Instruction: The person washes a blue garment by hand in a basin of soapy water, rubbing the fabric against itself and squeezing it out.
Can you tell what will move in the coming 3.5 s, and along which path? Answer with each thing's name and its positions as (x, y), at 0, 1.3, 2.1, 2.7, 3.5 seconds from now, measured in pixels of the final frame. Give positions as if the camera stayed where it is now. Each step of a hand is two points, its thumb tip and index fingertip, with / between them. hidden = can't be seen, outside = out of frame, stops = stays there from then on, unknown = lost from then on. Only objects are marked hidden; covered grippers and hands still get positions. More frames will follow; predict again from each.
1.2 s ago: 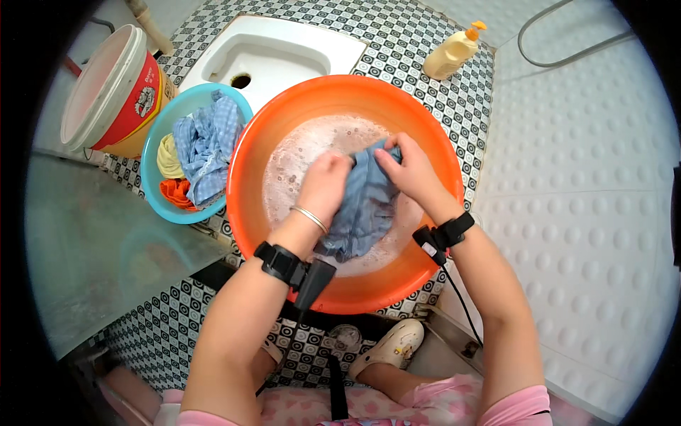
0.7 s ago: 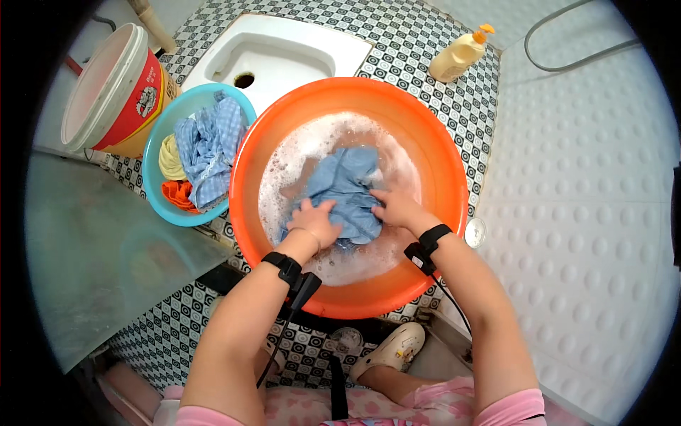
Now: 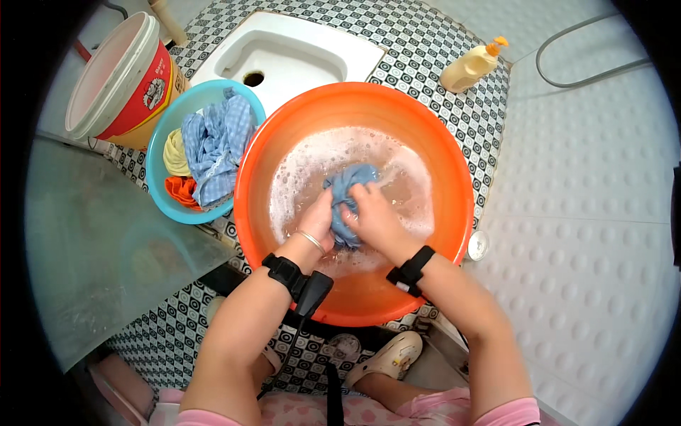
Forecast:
blue denim-colored garment: (347, 200) (336, 205) (334, 231) (360, 227) (356, 223)
left hand: (335, 178)/(355, 182) (319, 181)/(351, 191) (328, 195)/(328, 202) (332, 206)/(323, 190) (331, 198)/(309, 197)
right hand: (343, 208)/(349, 194) (336, 204)/(341, 191) (341, 222)/(343, 202) (382, 229)/(386, 216) (370, 193)/(383, 176)

